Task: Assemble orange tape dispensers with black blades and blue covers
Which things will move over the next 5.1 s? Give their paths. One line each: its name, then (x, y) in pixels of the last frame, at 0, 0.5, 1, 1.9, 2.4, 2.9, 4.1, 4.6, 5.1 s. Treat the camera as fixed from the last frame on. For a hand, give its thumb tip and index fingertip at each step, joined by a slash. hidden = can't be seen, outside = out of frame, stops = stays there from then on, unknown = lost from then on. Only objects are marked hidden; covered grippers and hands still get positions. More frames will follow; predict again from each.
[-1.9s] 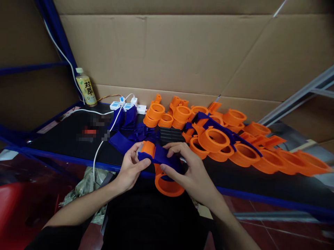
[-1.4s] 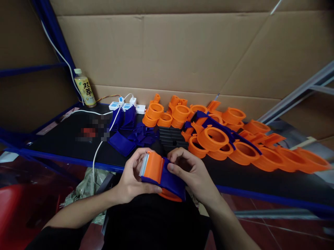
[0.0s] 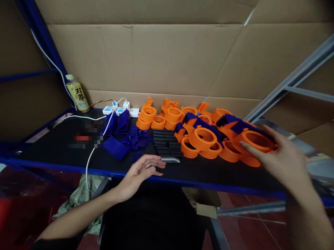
orange tape dispenser with blue cover: (248, 138) (237, 137) stops
orange tape dispenser body: (148, 111) (148, 111) (148, 111) (142, 158) (138, 181) (145, 183) (146, 187) (146, 187) (145, 184)
serrated metal blade: hidden hidden hidden hidden (165, 159) (167, 159) (156, 154) (149, 150) (150, 148)
left hand: (154, 167)/(161, 158) (157, 169)/(164, 164) (157, 167)/(163, 163) (123, 144)/(139, 137) (138, 151)/(151, 156) (148, 156)/(151, 152) (155, 161)/(158, 158) (153, 158)/(154, 156) (150, 154)/(152, 154)
right hand: (241, 139)/(263, 125) (228, 140)/(244, 124) (160, 121)/(158, 111) (156, 182)/(156, 180) (175, 161)/(171, 159) (176, 159)/(173, 160) (165, 156)/(160, 155) (161, 153)/(153, 149) (172, 153)/(165, 149)

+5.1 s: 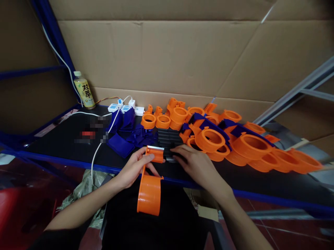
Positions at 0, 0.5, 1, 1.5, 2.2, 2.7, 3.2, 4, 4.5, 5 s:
orange tape dispenser body: (150, 183) (151, 183) (153, 182) (153, 185) (150, 185) (144, 186) (143, 188) (146, 182) (144, 182) (142, 183)
serrated metal blade: (156, 147) (155, 147) (154, 147) (153, 149) (153, 149) (151, 149) (152, 153) (145, 144) stops
black plastic strip: hidden hidden (169, 153) (153, 153) (151, 154) (150, 154) (152, 157) (147, 149) stops
small blue plastic piece: hidden hidden hidden hidden hidden hidden hidden (159, 139) (156, 149) (156, 154)
left hand: (155, 153)/(157, 153) (156, 154)/(157, 154) (155, 154)/(156, 151) (155, 156)/(156, 154) (155, 156)/(155, 153) (153, 156)/(153, 154) (154, 155)/(152, 156) (147, 147)/(150, 147) (146, 146)/(145, 150) (147, 148)/(148, 150)
right hand: (177, 153)/(170, 149) (174, 153)/(168, 150) (177, 157)/(173, 151) (164, 160)/(158, 155) (164, 168)/(155, 160) (168, 165)/(157, 157) (150, 131)/(145, 127) (162, 138)/(159, 138) (160, 154)/(160, 151) (158, 161)/(155, 148)

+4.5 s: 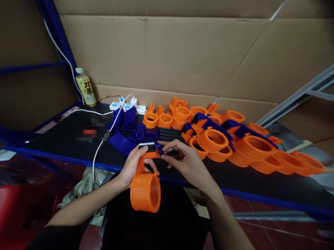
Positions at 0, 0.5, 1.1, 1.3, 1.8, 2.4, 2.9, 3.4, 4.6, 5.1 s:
orange tape dispenser body: (146, 182) (144, 182) (146, 186) (148, 186) (159, 192) (155, 187) (158, 180) (139, 180) (143, 205) (155, 183)
serrated metal blade: (147, 144) (148, 144) (150, 147) (150, 148) (158, 147) hidden hidden (146, 141) (159, 172) hidden
black plastic strip: (149, 148) (151, 149) (150, 152) (150, 153) (158, 152) (146, 149) hidden hidden hidden hidden
small blue plastic piece: (159, 149) (159, 153) (158, 157) (159, 159) (168, 159) hidden hidden hidden (144, 176) (133, 157)
blue plastic cover: hidden hidden hidden hidden hidden (122, 143) (122, 143) (122, 143) (122, 144) (165, 135)
left hand: (148, 146)/(148, 149) (149, 147)/(150, 149) (155, 156)/(153, 152) (156, 156)/(154, 152) (150, 156)/(161, 146) (145, 159)/(148, 147) (137, 143)/(152, 138) (134, 145)/(156, 143) (144, 171)/(169, 180) (133, 154)/(150, 144)
right hand: (163, 154)/(162, 151) (160, 161)/(157, 148) (162, 162)/(159, 153) (163, 163)/(159, 154) (167, 164)/(166, 150) (158, 202)/(154, 178) (169, 173)/(159, 165) (161, 177)/(162, 189) (127, 150)/(130, 148) (180, 138)/(187, 136)

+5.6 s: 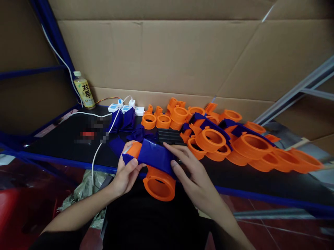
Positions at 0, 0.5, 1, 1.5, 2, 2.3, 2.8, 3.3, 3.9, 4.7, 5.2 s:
orange tape dispenser body: (155, 178) (154, 173) (156, 174) (151, 176) (152, 178) (154, 179) (153, 174) (174, 183) (245, 180) (242, 175) (242, 175)
orange tape dispenser body: (149, 119) (149, 119) (149, 119) (149, 119) (149, 119) (149, 119) (149, 119) (149, 119) (149, 119) (149, 119) (146, 110)
blue plastic cover: (158, 156) (153, 155) (155, 156) (165, 181) (165, 183) (168, 186) (167, 181) (169, 165) (223, 163) stops
left hand: (135, 156)/(133, 142) (135, 149)/(135, 142) (141, 155)/(135, 144) (156, 197)/(145, 152) (156, 203)/(149, 154) (157, 207)/(152, 157) (159, 197)/(148, 152) (154, 168)/(146, 151) (154, 162)/(159, 157) (158, 161)/(162, 163) (152, 155)/(157, 154)
right hand: (172, 160)/(164, 144) (162, 165)/(153, 148) (162, 164)/(153, 148) (162, 165)/(163, 163) (163, 167)/(167, 166) (166, 170)/(172, 169) (168, 166)/(166, 169) (174, 189)/(175, 167) (242, 183)/(237, 163) (156, 126)/(155, 121) (150, 118)/(149, 117)

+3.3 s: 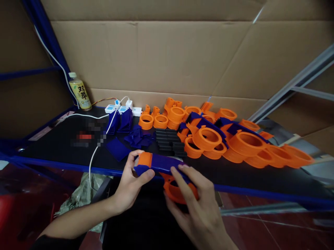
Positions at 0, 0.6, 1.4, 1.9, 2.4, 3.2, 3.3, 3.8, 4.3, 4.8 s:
orange tape dispenser body: (171, 182) (240, 176) (237, 171) stops
orange tape dispenser body: (146, 120) (146, 120) (146, 120) (143, 110) (138, 163) (144, 180) (144, 180) (146, 181) (147, 184) (149, 187)
serrated metal blade: hidden hidden hidden hidden hidden (169, 158) (170, 157) (170, 153) (161, 152) (157, 151)
blue plastic cover: (166, 165) (220, 161) stops
left hand: (151, 168)/(143, 151) (152, 162)/(156, 157) (155, 161)/(160, 162) (150, 155)/(154, 153) (129, 143)/(142, 138) (149, 153)/(152, 151) (151, 154)/(153, 152) (152, 155)/(154, 153) (155, 159)/(155, 154) (157, 160)/(158, 154)
right hand: (172, 188)/(172, 166) (238, 179)/(233, 160) (153, 126)/(152, 121) (147, 118)/(146, 116) (155, 185)/(150, 182) (180, 159)/(177, 159) (179, 159)/(177, 159) (177, 156)/(175, 154) (171, 156)/(169, 154) (166, 156)/(161, 153)

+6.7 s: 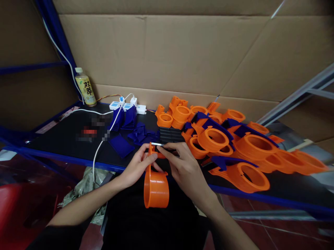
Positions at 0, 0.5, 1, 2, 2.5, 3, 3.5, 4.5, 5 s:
orange tape dispenser body: (156, 180) (153, 181) (152, 184) (142, 184) (144, 179) (147, 176) (145, 178) (147, 182) (148, 184)
serrated metal blade: (156, 144) (156, 144) (156, 147) (152, 146) (145, 142) (144, 140) (148, 142) (151, 145) (150, 147)
black plastic strip: (158, 149) (154, 149) (155, 152) (152, 151) (148, 146) (147, 144) (151, 146) (150, 149) (150, 152)
small blue plastic piece: hidden hidden hidden hidden (158, 130) (155, 144) (158, 150) (158, 155) (157, 159)
left hand: (157, 153)/(158, 149) (157, 154)/(157, 151) (159, 158)/(157, 156) (150, 149)/(153, 152) (145, 144)/(151, 147) (145, 144)/(143, 146) (148, 145)/(147, 150) (155, 154)/(152, 151) (155, 156)/(153, 149)
right hand: (169, 155)/(156, 146) (167, 155)/(156, 152) (165, 160)/(156, 161) (141, 139)/(140, 138) (153, 127)/(153, 128) (156, 150)/(158, 149) (160, 154)/(157, 144) (161, 161)/(159, 151) (162, 162)/(157, 153)

